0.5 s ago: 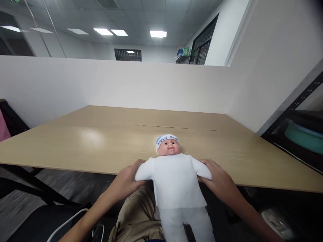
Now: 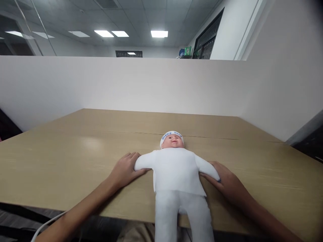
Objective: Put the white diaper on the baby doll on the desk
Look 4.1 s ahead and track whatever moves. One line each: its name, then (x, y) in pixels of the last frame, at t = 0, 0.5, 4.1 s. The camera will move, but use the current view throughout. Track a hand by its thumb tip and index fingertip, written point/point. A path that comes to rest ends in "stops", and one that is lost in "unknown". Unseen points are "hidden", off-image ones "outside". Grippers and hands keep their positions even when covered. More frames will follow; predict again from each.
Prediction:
baby doll in white outfit: (178, 179) (167, 133) (166, 129)
left hand: (147, 168)/(141, 163) (150, 137)/(145, 133) (146, 198)/(146, 199)
right hand: (204, 173)/(204, 167) (190, 142)/(189, 137) (163, 223)/(157, 191)

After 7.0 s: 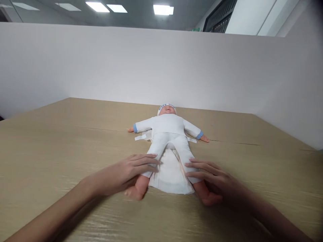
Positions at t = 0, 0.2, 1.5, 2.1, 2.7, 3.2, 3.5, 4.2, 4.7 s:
baby doll in white outfit: (168, 129) (167, 138) stops
white diaper: (170, 166) (170, 166) (167, 153) (167, 158) (166, 159) (167, 160) (167, 160) (167, 157) (165, 159)
left hand: (145, 175)/(161, 173) (158, 194)/(164, 169) unknown
right hand: (203, 182)/(189, 176) (204, 180)/(189, 173) (191, 142)/(189, 145) (195, 158)/(201, 160) (195, 157)/(204, 165) (200, 151)/(207, 161) (178, 138)/(186, 147) (183, 150)/(177, 147) (154, 144)/(164, 145)

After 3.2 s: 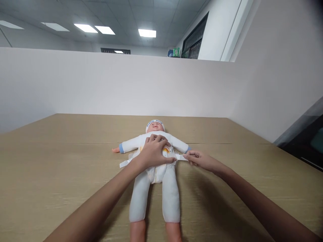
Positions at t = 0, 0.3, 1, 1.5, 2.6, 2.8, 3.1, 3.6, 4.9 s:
left hand: (176, 162)/(171, 147) (175, 161)/(170, 146) (135, 156)/(133, 152) (133, 149)/(130, 157) (153, 198)/(151, 198) (153, 195)/(147, 193) (156, 180)/(146, 185) (153, 178)/(150, 178) (135, 165)/(136, 162)
right hand: (182, 154)/(189, 163) (163, 145)/(171, 152) (166, 154)/(162, 153) (144, 152)/(152, 152) (161, 189)/(159, 189) (168, 189)/(168, 188) (163, 181)/(168, 186) (162, 184)/(165, 181) (180, 167)/(179, 165)

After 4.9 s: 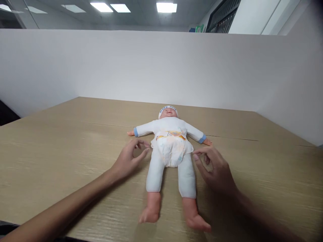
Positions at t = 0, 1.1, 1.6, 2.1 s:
baby doll in white outfit: (170, 131) outside outside outside
white diaper: (171, 149) outside outside outside
left hand: (149, 148)/(149, 145) outside/(156, 208) unknown

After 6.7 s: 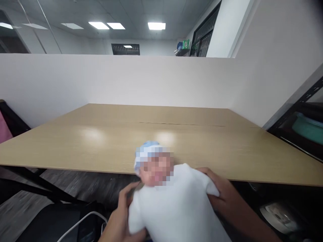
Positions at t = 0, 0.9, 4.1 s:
baby doll in white outfit: (179, 215) (174, 149) (168, 117)
left hand: (147, 217)/(142, 178) (153, 140)/(147, 137) unknown
right hand: (200, 190)/(192, 175) (192, 143)/(193, 140) (185, 214)/(182, 221)

